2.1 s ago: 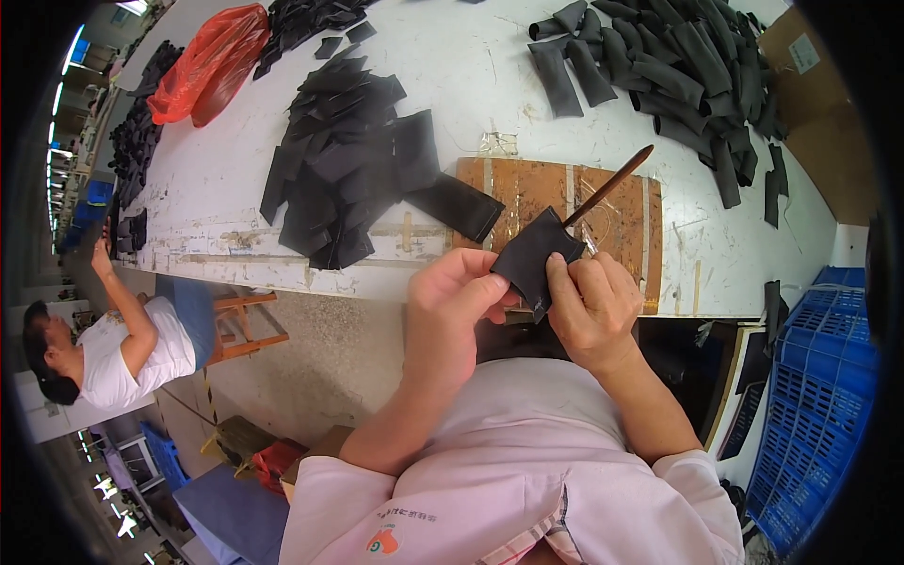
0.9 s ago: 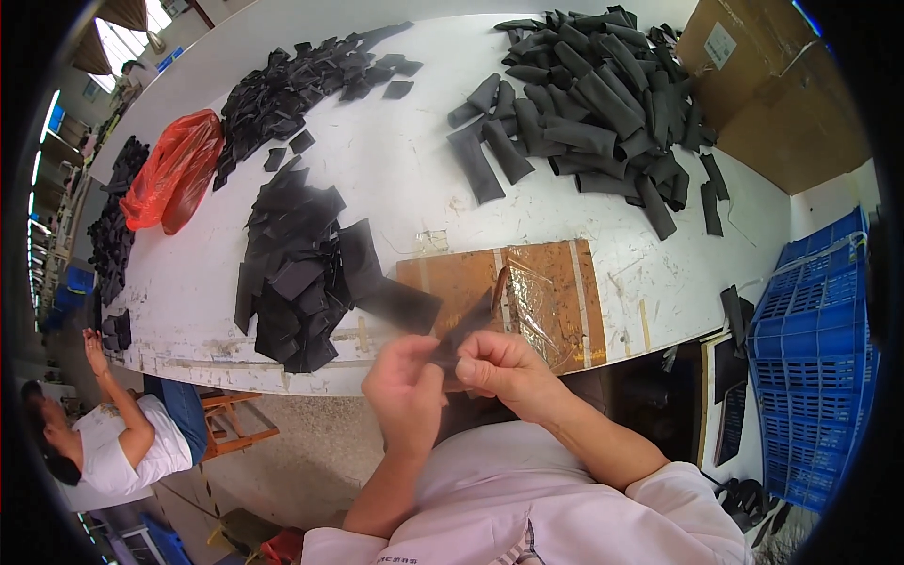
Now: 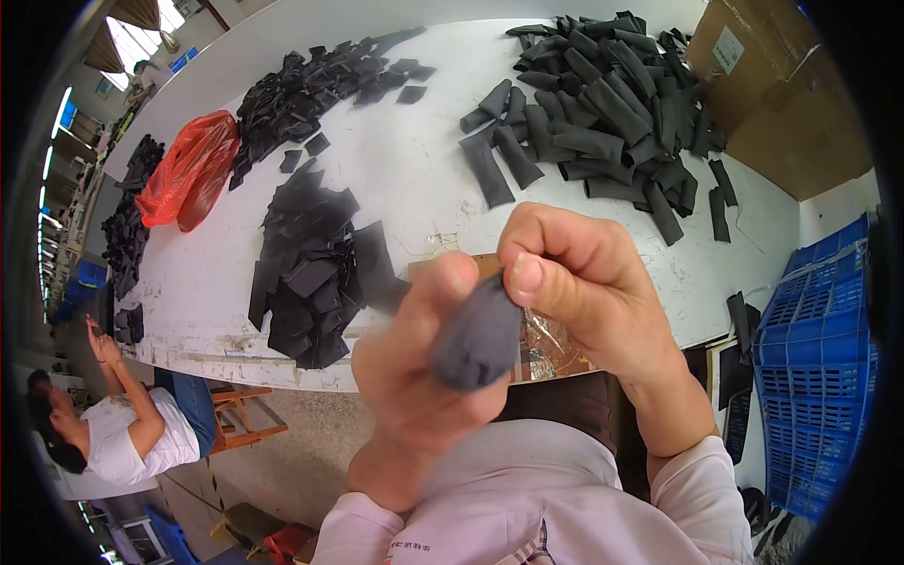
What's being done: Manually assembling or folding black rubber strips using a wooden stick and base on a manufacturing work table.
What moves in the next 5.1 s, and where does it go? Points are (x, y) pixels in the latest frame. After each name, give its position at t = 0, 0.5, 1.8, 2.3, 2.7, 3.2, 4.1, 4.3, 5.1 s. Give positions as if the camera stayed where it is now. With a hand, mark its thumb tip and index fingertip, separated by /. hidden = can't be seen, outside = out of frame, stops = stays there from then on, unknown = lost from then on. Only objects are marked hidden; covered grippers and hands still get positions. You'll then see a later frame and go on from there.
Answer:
black rubber sleeve: (477, 336) (518, 295) (504, 285) (499, 284) (521, 284) (520, 283) (493, 293) (504, 296) hidden
black rubber sleeve: (391, 295) (391, 295) (391, 295) (391, 295) (391, 295) (391, 295) hidden hidden (434, 283)
left hand: (443, 306)/(466, 269) (475, 282)/(485, 254) (490, 294)/(484, 280) (532, 296)/(528, 274) (544, 294)/(532, 284) (535, 285)/(524, 272) (463, 277)/(463, 261) (475, 278)/(471, 274) (414, 286)/(409, 287)
right hand: (511, 266)/(520, 282) (505, 261)/(507, 285) (516, 268)/(516, 252) (503, 309)/(517, 292) (503, 311)/(508, 301) (499, 319)/(506, 305) (498, 325)/(529, 314) (496, 319)/(529, 310) (452, 341)/(454, 331)

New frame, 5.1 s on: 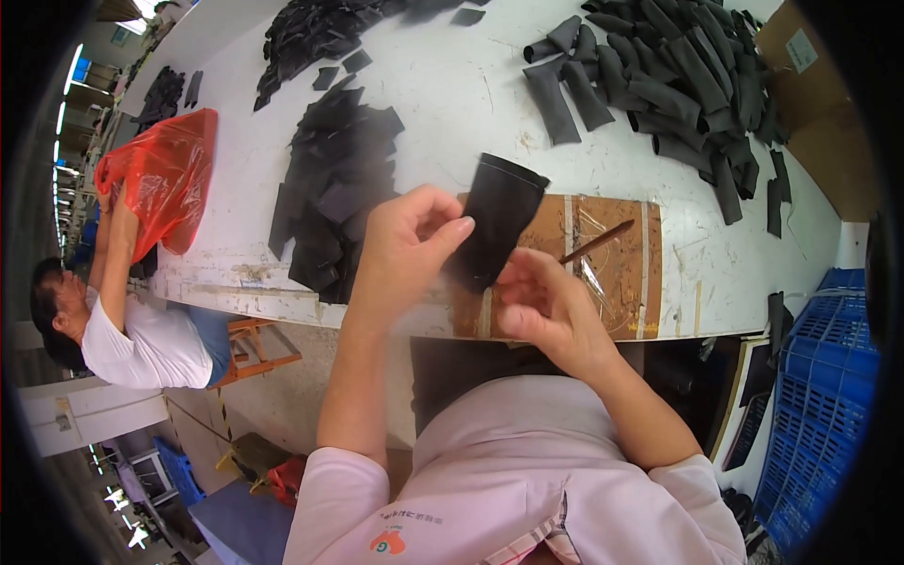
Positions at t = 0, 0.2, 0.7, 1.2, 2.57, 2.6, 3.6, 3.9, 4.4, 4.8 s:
black rubber sleeve: (494, 222) (503, 247) (497, 266) (503, 270) (598, 322) (607, 342) (536, 201) (582, 238) (544, 235) (583, 253)
left hand: (467, 222)/(461, 222) (464, 263)/(459, 238) (468, 297)/(471, 285) (478, 299)/(471, 291) (573, 309)/(578, 277) (582, 330)/(600, 281) (509, 194)/(547, 155) (552, 232)/(563, 190) (500, 218)/(530, 186) (570, 242)/(566, 210)
right hand: (511, 293)/(509, 279) (506, 240)/(485, 247) (492, 265)/(483, 280) (499, 305)/(499, 290) (620, 295)/(627, 300) (639, 293)/(638, 305) (583, 187)/(578, 219) (593, 202)/(589, 229) (573, 209)/(569, 235) (595, 211)/(585, 226)

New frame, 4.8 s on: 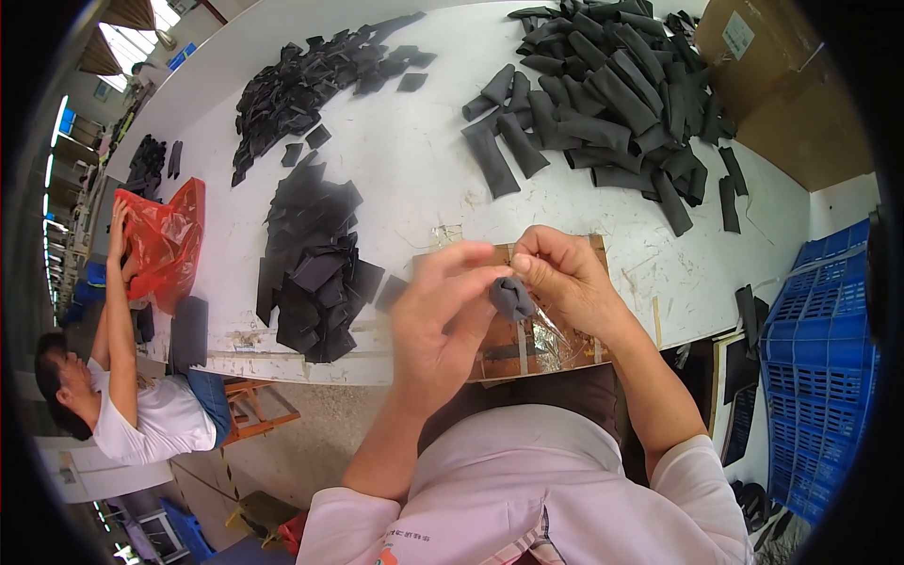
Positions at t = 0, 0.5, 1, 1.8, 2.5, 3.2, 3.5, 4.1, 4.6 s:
black rubber sleeve: (513, 298) (498, 295) (523, 307) (483, 306) hidden hidden hidden hidden hidden
black rubber sleeve: (393, 294) (393, 294) (393, 294) (393, 294) (413, 304) (411, 306) (422, 316) (434, 326) (429, 327)
black rubber sleeve: hidden hidden hidden hidden hidden (432, 333) (443, 245) stops
left hand: (489, 294)/(483, 267) (495, 289)/(489, 274) (541, 316)/(531, 304) (433, 300)/(452, 288) (384, 297)/(367, 289) (389, 298)/(380, 294) (400, 304)/(403, 291) (413, 342)/(412, 333) (432, 342)/(431, 341)
right hand: (513, 261)/(513, 273) (507, 315)/(526, 301) (511, 321)/(519, 314) (501, 327)/(528, 316) (552, 286)/(551, 294) (427, 311)/(428, 296) (439, 317)/(439, 300) (459, 341)/(454, 326) (448, 373)/(447, 336)

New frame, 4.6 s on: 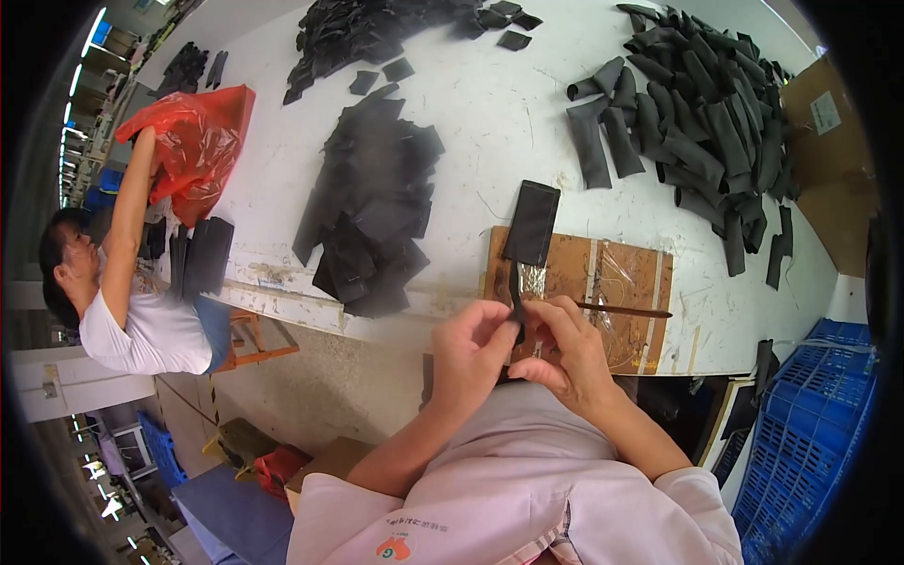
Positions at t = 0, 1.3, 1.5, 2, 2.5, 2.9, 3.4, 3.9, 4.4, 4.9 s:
black rubber sleeve: (517, 308) (571, 364) (586, 347) (611, 409) (638, 366) (622, 306) (608, 301) (613, 305) (605, 305) (635, 315)
left hand: (511, 322)/(511, 320) (541, 394)/(560, 341) (552, 345)/(561, 329) (596, 399)/(607, 339) (620, 349)/(619, 326) (584, 292)/(627, 262) (585, 297)/(598, 263) (600, 297)/(593, 264) (604, 304)/(607, 292) (659, 322)/(649, 307)
right hand: (522, 357)/(530, 320) (572, 372)/(565, 364) (578, 363)/(578, 357) (619, 386)/(628, 384) (648, 350)/(664, 350) (644, 280)/(630, 307) (614, 280)/(605, 305) (610, 272)/(603, 292) (597, 323)/(616, 311) (600, 318)/(601, 302)

